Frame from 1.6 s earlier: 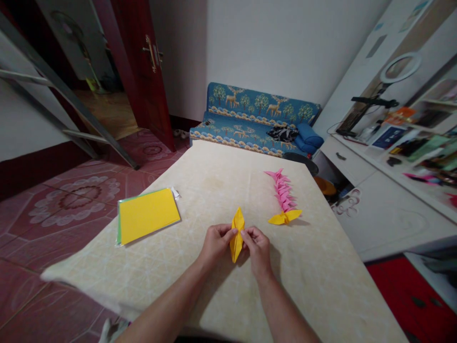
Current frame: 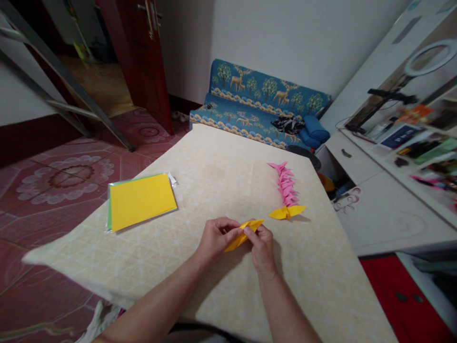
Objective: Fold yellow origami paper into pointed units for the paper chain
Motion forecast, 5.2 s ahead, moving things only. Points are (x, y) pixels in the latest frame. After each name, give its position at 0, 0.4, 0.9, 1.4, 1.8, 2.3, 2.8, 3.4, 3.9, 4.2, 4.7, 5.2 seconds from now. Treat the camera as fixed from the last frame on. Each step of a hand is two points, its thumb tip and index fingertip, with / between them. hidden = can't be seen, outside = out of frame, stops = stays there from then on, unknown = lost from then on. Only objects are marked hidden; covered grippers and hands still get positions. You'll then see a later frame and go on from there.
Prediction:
folded yellow origami paper: (243, 234) (245, 234) (244, 233) (244, 237) (241, 236) (241, 238) (243, 240) (239, 228) (235, 231) (235, 236) stops
left hand: (243, 229)/(242, 230) (242, 230)/(241, 232) (241, 229)/(240, 231) (243, 229)/(242, 231) (243, 226)/(243, 230) (241, 226)/(243, 230) (243, 230)/(243, 234) (239, 221)/(238, 221) (240, 223)/(240, 224) (239, 224)/(239, 226) stops
right hand: (246, 227)/(244, 227) (245, 227)/(244, 230) (244, 227)/(244, 226) (247, 226)/(246, 227) (247, 226)/(243, 223) (245, 226)/(241, 226) (247, 224)/(244, 229) (246, 225)/(245, 229) (242, 228)/(240, 229) (241, 230)/(239, 231) stops

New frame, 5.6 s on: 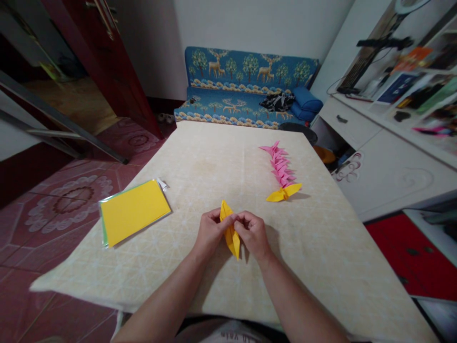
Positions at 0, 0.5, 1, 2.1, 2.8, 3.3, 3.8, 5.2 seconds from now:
folded yellow origami paper: (230, 229) (226, 223) (234, 218) (233, 217) (235, 219) (234, 215) (236, 208) (238, 221)
left hand: (237, 219)/(235, 220) (230, 211)/(229, 216) (232, 217)/(234, 213) (232, 216)/(225, 208) (234, 216)/(232, 215) (234, 217)/(236, 217) (238, 222)/(246, 214) (237, 226)/(236, 225)
right hand: (235, 223)/(236, 226) (233, 226)/(236, 232) (240, 219)/(241, 226) (238, 217)/(240, 210) (239, 215)/(240, 218) (239, 216)/(238, 215) (240, 214)/(238, 213) (240, 221)/(238, 218)

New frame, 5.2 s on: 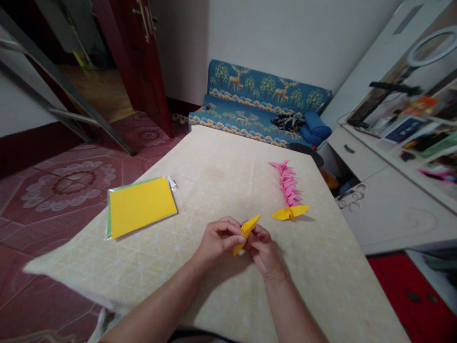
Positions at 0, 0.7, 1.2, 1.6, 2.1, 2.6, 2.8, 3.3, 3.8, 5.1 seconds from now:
folded yellow origami paper: (246, 233) (240, 234) (241, 242) (240, 243) (239, 248) (241, 248) (240, 250) (247, 234) (248, 233) (240, 229)
left hand: (245, 239)/(243, 238) (243, 228)/(241, 229) (243, 226)/(237, 236) (242, 225)/(239, 230) (236, 220)/(234, 222) (238, 223)/(236, 226) (235, 220)/(230, 225) (248, 233)/(241, 245) (250, 241)/(244, 251) (243, 228)/(242, 234)
right hand: (247, 235)/(245, 231) (246, 229)/(246, 234) (244, 232)/(244, 241) (244, 231)/(245, 242) (239, 236)/(241, 244) (240, 236)/(243, 245) (238, 239)/(240, 246) (251, 227)/(250, 233) (251, 225)/(251, 230) (244, 230)/(246, 236)

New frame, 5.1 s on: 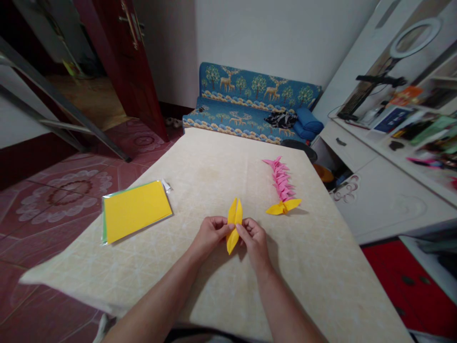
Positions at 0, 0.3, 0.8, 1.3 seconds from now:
folded yellow origami paper: (234, 226) (238, 226) (246, 228) (249, 229)
left hand: (236, 224)/(236, 231) (244, 235)/(241, 236) (245, 249)/(238, 252) (242, 232)/(241, 221)
right hand: (238, 226)/(240, 232) (241, 225)/(244, 232) (255, 218)/(254, 229) (256, 217)/(257, 229)

